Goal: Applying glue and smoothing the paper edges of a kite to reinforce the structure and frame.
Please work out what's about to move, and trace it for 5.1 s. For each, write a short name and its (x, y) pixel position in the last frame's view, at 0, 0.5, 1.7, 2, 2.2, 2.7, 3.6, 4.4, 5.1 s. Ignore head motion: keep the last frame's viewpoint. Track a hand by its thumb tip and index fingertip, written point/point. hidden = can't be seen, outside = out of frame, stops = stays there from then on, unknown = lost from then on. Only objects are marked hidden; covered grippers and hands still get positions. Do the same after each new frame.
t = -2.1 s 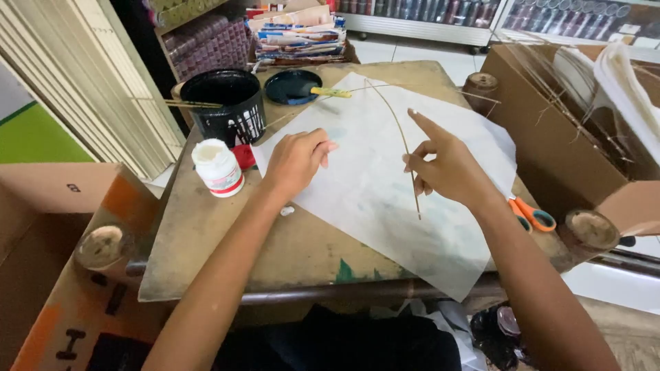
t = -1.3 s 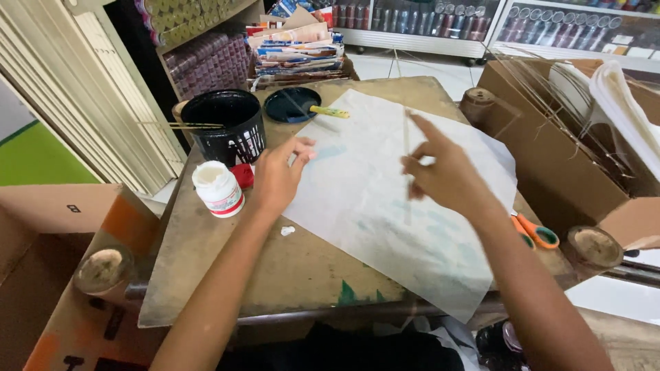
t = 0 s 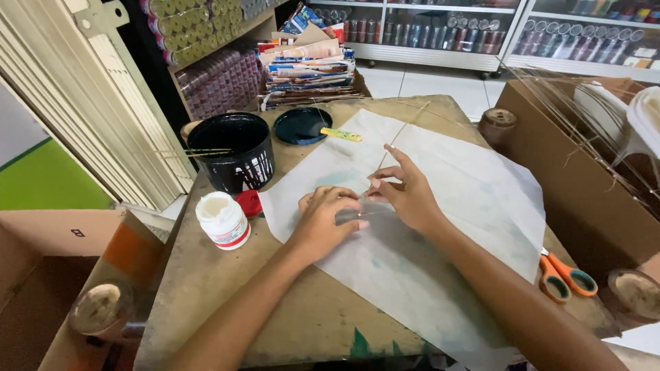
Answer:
bamboo kite frame: (392, 142) (379, 147) (377, 148) (377, 150) (377, 147) (374, 149) (374, 147) (378, 149) (381, 152)
left hand: (361, 224)/(359, 214) (344, 209)/(344, 209) (341, 208)/(341, 208) (340, 208)/(340, 209) (340, 208)/(340, 208) (339, 205)/(339, 206) (339, 204)/(338, 207) (342, 208)/(342, 210) (346, 214)/(345, 214)
right hand: (374, 183)/(384, 145) (381, 198)/(350, 183) (379, 208)/(360, 183) (357, 213)/(358, 185) (366, 201)/(363, 167) (355, 224)/(350, 190) (353, 227)/(352, 201) (359, 213)/(359, 194) (396, 166)/(378, 176)

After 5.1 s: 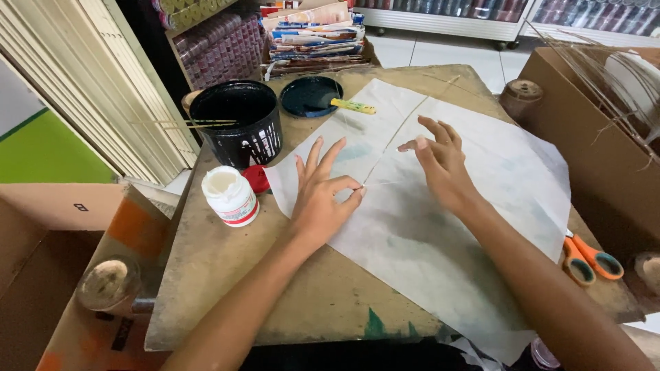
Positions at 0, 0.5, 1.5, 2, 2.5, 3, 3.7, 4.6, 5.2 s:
left hand: (362, 190)/(360, 191) (358, 193)/(358, 194) (355, 193)/(356, 194) (357, 192)/(354, 199) (352, 189)/(349, 197) (350, 187)/(348, 194) (361, 199)/(358, 205) (367, 206)/(365, 210) (368, 209)/(367, 213)
right hand: (419, 140)/(397, 150) (390, 172)/(394, 150) (376, 195)/(374, 167) (386, 194)/(375, 171) (392, 185)/(387, 167) (399, 173)/(402, 159) (413, 156)/(414, 133) (425, 157)/(411, 137) (424, 161)/(413, 143)

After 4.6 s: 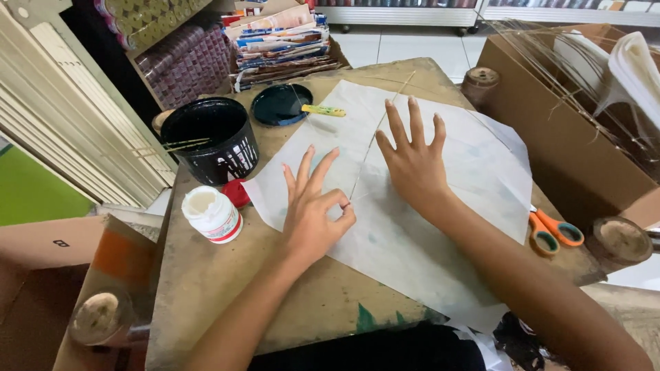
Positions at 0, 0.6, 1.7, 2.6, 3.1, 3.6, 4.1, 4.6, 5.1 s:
bamboo kite frame: (374, 133) (374, 132) (373, 129) (388, 136) (396, 149) stops
white glue jar with red label: (212, 214) (212, 214) (212, 214) (212, 214) (212, 214) (212, 214) (212, 214) (224, 209) (264, 207)
left hand: (346, 207)/(344, 211) (347, 209)/(346, 213) (341, 202)/(341, 208) (356, 218)/(354, 222) (381, 251)/(359, 236) (279, 163)/(273, 163) (160, 204)/(161, 217) (224, 234)/(213, 188) (261, 234)/(261, 190)
right hand: (396, 152)/(380, 135) (395, 156)/(382, 141) (400, 157)/(371, 145) (419, 154)/(391, 145) (442, 123)/(423, 93) (398, 118)/(388, 82) (234, 218)/(208, 197) (257, 220)/(237, 198) (307, 213)/(279, 203)

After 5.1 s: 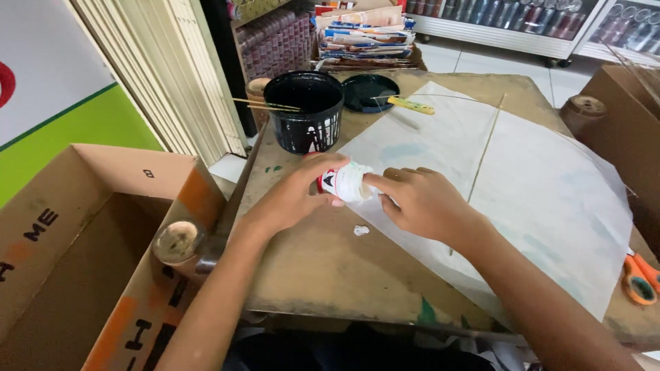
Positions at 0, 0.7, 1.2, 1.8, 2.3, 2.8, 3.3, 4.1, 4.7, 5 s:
white glue jar with red label: (344, 181) (345, 185) (340, 180) (304, 176) stops
left hand: (341, 205)/(351, 163) (337, 208)/(349, 164) (333, 203)/(335, 157) (331, 178)/(300, 118) (455, 153)/(449, 157) (467, 165)/(468, 155) (481, 185)/(470, 190) (496, 193)/(475, 190) (501, 205)/(480, 200) (504, 208)/(483, 196)
right hand: (386, 197)/(361, 180) (384, 209)/(359, 199) (382, 200)/(363, 186) (414, 180)/(402, 147) (535, 171)/(517, 155) (514, 163)/(495, 142) (513, 165)/(492, 147) (513, 171)/(488, 151) (519, 177)/(488, 165) (518, 179)/(486, 162)

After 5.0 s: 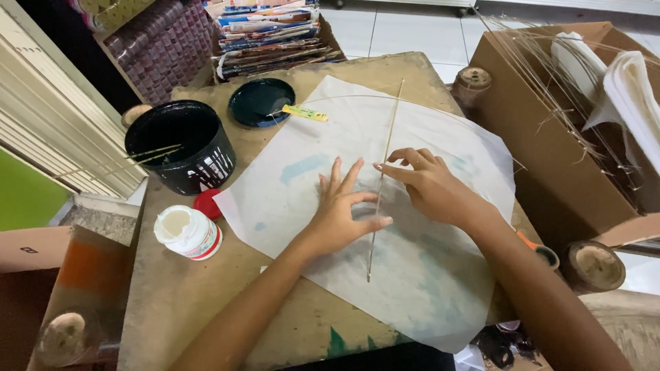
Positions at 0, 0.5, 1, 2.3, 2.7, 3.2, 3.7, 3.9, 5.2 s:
bamboo kite frame: (385, 162) (392, 157) (390, 157) (395, 159) (395, 155) (393, 156) (394, 153) (394, 155) (396, 150)
left hand: (392, 223)/(379, 206) (392, 232)/(384, 209) (389, 226)/(374, 223) (382, 238)/(374, 239) (381, 238)/(374, 238) (381, 234)/(374, 234) (380, 231)/(372, 234) (380, 230)/(372, 233) (382, 224)/(377, 225)
right hand: (410, 182)/(378, 170) (423, 177)/(389, 161) (421, 175)/(389, 159) (438, 149)/(407, 137) (427, 159)/(398, 151) (430, 175)/(392, 169) (438, 140)/(405, 124) (434, 174)/(398, 165) (427, 177)/(397, 152)

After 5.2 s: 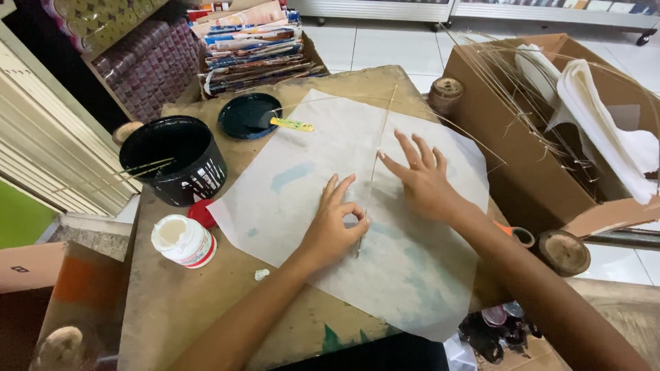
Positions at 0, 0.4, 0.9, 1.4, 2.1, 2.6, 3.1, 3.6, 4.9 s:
bamboo kite frame: (377, 155) (370, 155) (372, 155) (376, 154) (376, 152) (377, 154) (400, 181) (362, 231) (358, 214)
left hand: (368, 224)/(363, 226) (365, 218)/(360, 222) (368, 219)/(362, 222) (365, 219)/(360, 221) (363, 220)/(357, 222) (366, 221)/(359, 223) (376, 253)/(372, 256) (352, 293)/(345, 304) (360, 214)/(348, 215)
right hand: (408, 179)/(379, 157) (396, 188)/(378, 151) (385, 186)/(380, 156) (398, 185)/(376, 162) (415, 169)/(385, 158) (411, 167)/(399, 131) (444, 175)/(446, 129) (395, 207)/(404, 159) (399, 201)/(360, 190)

